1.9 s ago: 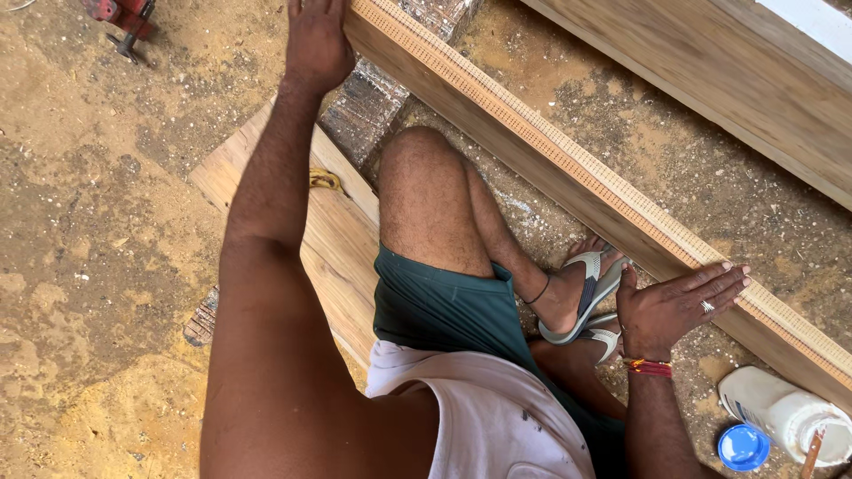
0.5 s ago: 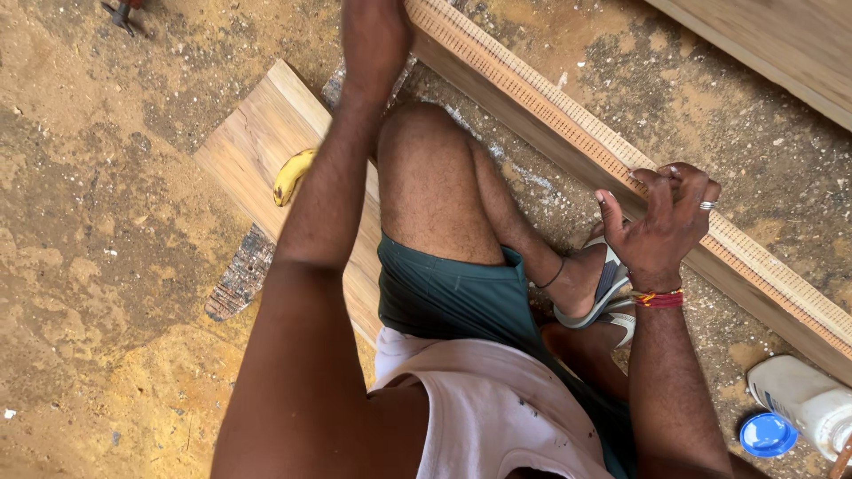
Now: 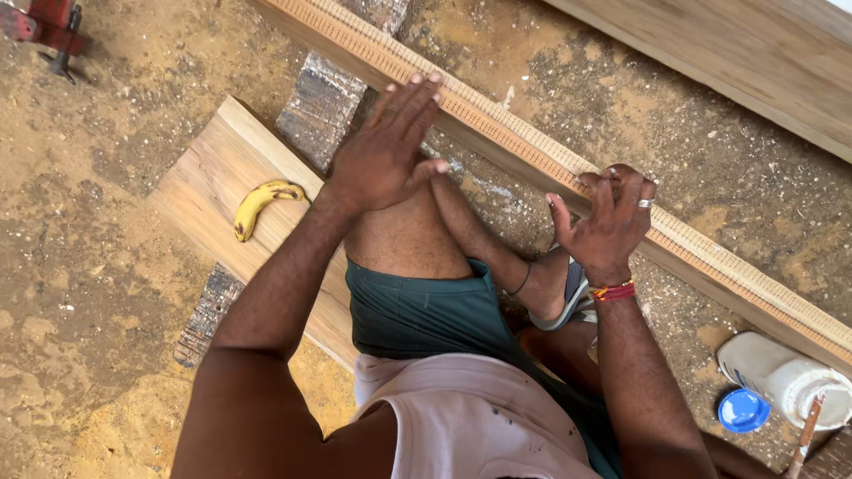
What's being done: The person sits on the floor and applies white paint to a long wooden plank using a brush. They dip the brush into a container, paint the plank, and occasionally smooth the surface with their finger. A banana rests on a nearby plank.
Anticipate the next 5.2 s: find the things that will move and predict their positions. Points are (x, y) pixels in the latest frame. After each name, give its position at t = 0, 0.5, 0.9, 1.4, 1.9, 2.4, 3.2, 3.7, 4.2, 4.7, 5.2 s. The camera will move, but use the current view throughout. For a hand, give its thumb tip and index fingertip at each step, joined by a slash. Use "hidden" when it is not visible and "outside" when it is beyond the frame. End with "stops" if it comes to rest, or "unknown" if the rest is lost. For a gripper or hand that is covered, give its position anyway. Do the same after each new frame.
long wooden plank with saw-marked edge: (539, 166) (539, 166) (539, 166) (539, 166) (539, 166) (539, 166) (539, 166) (768, 257) (713, 199) (697, 171) (661, 144)
left hand: (438, 163)/(424, 93) (417, 133)/(423, 89) (432, 187)/(447, 117) (278, 45)/outside (490, 204)/(515, 146) (599, 253)/(652, 227) (572, 197)/(588, 141) (693, 253)/(714, 208) (599, 163)/(627, 120) (568, 122)/(594, 73) (577, 120)/(604, 65)
right hand: (551, 191)/(585, 179) (556, 177)/(585, 175) (445, 161)/(494, 107) (607, 239)/(661, 208) (765, 358)/outside (677, 315)/(725, 279) outside outside outside outside outside

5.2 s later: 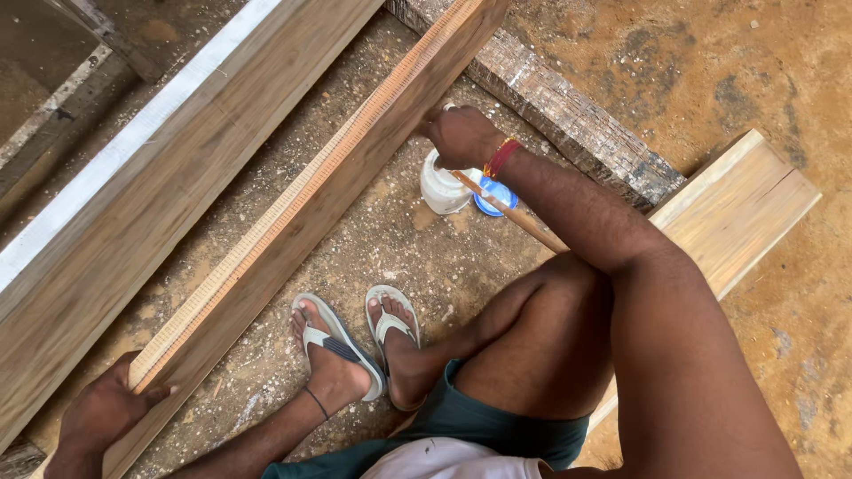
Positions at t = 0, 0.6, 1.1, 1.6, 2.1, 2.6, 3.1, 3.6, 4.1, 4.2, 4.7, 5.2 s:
white plastic jar: (447, 184) (447, 184) (447, 184) (453, 175) (456, 179) (456, 179) (456, 179) (456, 179) (456, 179) (456, 179) (456, 179) (458, 201)
thin wooden brush stick: (506, 210) (511, 193) (514, 203) (503, 187) (514, 196) (514, 196) (514, 196) (514, 196) (514, 196) (514, 196) (481, 194) (495, 214)
left hand: (168, 396)/(131, 360) (229, 243)/(232, 192) (373, 221)/(372, 194) (456, 204)/(442, 188) (460, 186)/(462, 175) (473, 203)/(475, 186) (500, 204)/(482, 162) (383, 134)/(341, 100) (373, 168)/(371, 173) (377, 176)/(372, 190) (458, 238)/(412, 190) (458, 224)/(429, 172)
right hand: (434, 168)/(413, 134) (489, 199)/(504, 174) (530, 223)/(534, 204) (512, 191)/(528, 195) (447, 182)/(439, 142) (509, 166)/(493, 106) (568, 167)/(533, 110) (497, 192)/(414, 173) (423, 212)/(425, 186) (423, 211)/(425, 188) (489, 186)/(491, 160) (523, 218)/(512, 212)

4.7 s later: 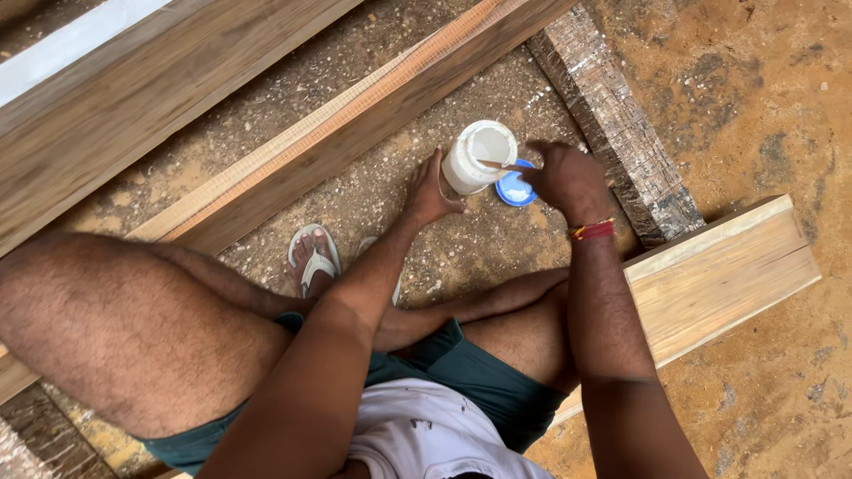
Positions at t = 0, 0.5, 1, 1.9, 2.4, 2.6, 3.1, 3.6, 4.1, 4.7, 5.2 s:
white plastic jar: (479, 157) (489, 170) (492, 118) outside outside outside outside outside outside outside outside
thin wooden brush stick: (526, 169) (537, 194) (574, 189) (566, 89) (596, 14) (602, 10) outside outside (650, 0) (622, 5) (538, 31)
left hand: (469, 209)/(436, 146) (477, 194)/(464, 132) (457, 142)/(499, 87) (417, 66)/outside (457, 35)/outside (460, 27)/outside (394, 45)/outside (305, 78)/outside (275, 87)/outside (268, 95)/outside (261, 95)/outside
right hand: (524, 163)/(534, 138) (553, 205)/(542, 197) (573, 195)/(557, 174) (594, 155)/(586, 144) (608, 103)/(603, 91) (618, 92)/(615, 83) (645, 63)/(646, 54) (661, 55)/(671, 42) (664, 72)/(668, 61) (653, 67)/(647, 64) (590, 95)/(591, 82)

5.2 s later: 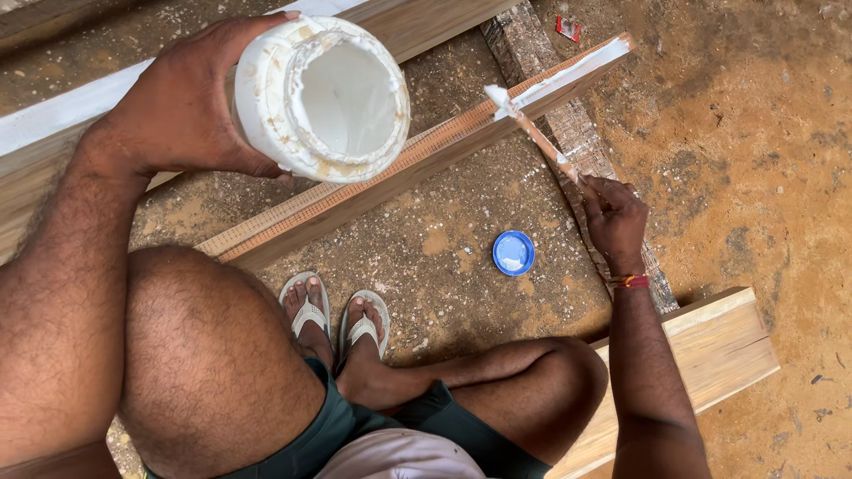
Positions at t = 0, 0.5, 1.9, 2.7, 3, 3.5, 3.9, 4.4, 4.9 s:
white plastic jar: (321, 100) (315, 104) (332, 84) (314, 110) (316, 109) (324, 114) (324, 119) (327, 113) (319, 120)
thin wooden brush stick: (541, 138) (486, 174) (461, 186) (491, 192) (559, 131) (546, 149) (605, 116) (638, 81) (632, 79)
left hand: (287, 185)/(288, 16) (278, 190)/(278, 36) (284, 171)/(273, 41) (280, 199)/(276, 29) (281, 196)/(285, 27) (288, 197)/(302, 33) stops
right hand: (579, 191)/(580, 181) (513, 238)/(517, 223) (498, 234)/(499, 221) (529, 243)/(532, 228) (572, 186)/(578, 174) (567, 212)/(572, 200) (614, 177)/(621, 165) (650, 147)/(658, 132) (633, 137)/(644, 125)

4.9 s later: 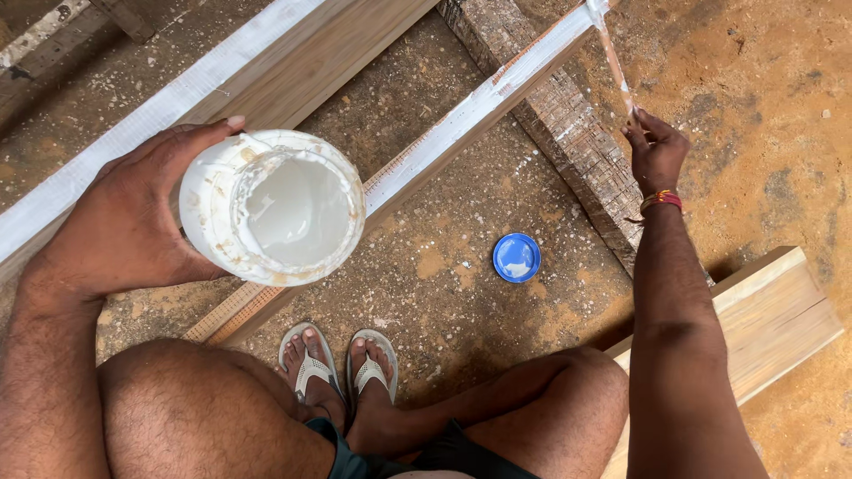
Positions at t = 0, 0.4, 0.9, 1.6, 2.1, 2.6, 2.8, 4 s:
white plastic jar: (272, 208) (267, 212) (266, 214) (265, 231) (271, 229) (273, 236) (285, 228) (296, 228)
thin wooden brush stick: (616, 67) (646, 76) (682, 73) (638, 88) (616, 91) (612, 96) (556, 133) (566, 138)
left hand: (257, 277)/(238, 124) (252, 281)/(232, 127) (247, 283)/(231, 131) (246, 298)/(224, 152) (248, 297)/(230, 144) (253, 302)/(231, 150) (260, 296)/(244, 144) (273, 290)/(248, 139)
right hand: (627, 128)/(638, 113) (684, 126)/(688, 111) (696, 121)/(702, 103) (668, 125)/(668, 116) (648, 139)/(654, 122) (641, 145)/(645, 133) (605, 173)/(608, 162) (604, 173)/(598, 178)

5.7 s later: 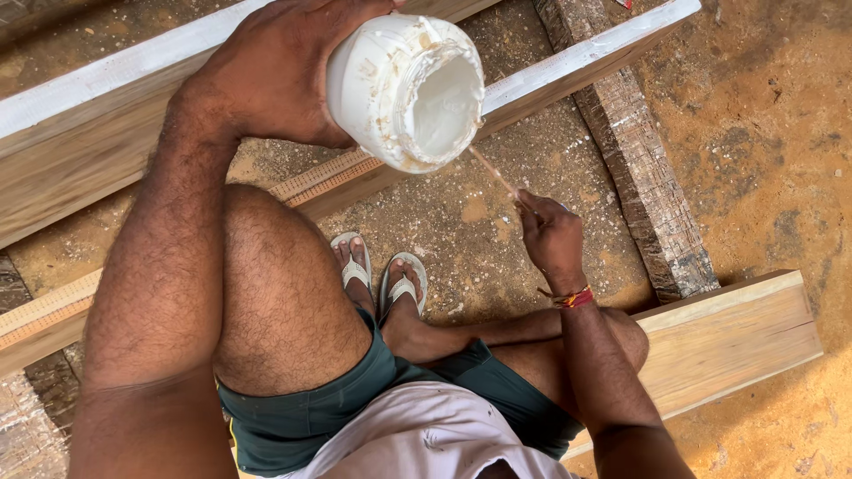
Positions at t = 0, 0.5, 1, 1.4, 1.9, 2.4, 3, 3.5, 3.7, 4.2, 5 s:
white plastic jar: (405, 93) (405, 96) (420, 85) (429, 83) (425, 80) (413, 86) (407, 75) (402, 79) (401, 83) (402, 87) (401, 99)
thin wooden brush stick: (497, 173) (547, 110) (469, 193) (530, 155) (580, 135) (637, 114) (662, 99) (700, 70) (686, 74) (685, 60) (673, 81)
left hand: (366, 151)/(386, 9) (371, 158)/(398, 10) (369, 154)/(391, 4) (378, 150)/outside (379, 153)/outside (375, 147)/outside (375, 139)/outside (369, 135)/outside (368, 136)/outside (367, 142)/(392, 3) (370, 149)/(390, 9)
right hand: (521, 206)/(519, 194) (580, 157)/(575, 150) (490, 232)/(493, 215) (560, 203)/(561, 191) (605, 189)/(604, 179) (652, 165)/(651, 153) (683, 146)/(683, 137) (713, 126)/(717, 112) (712, 123)/(717, 107) (699, 105)/(705, 92) (683, 133)/(691, 121)

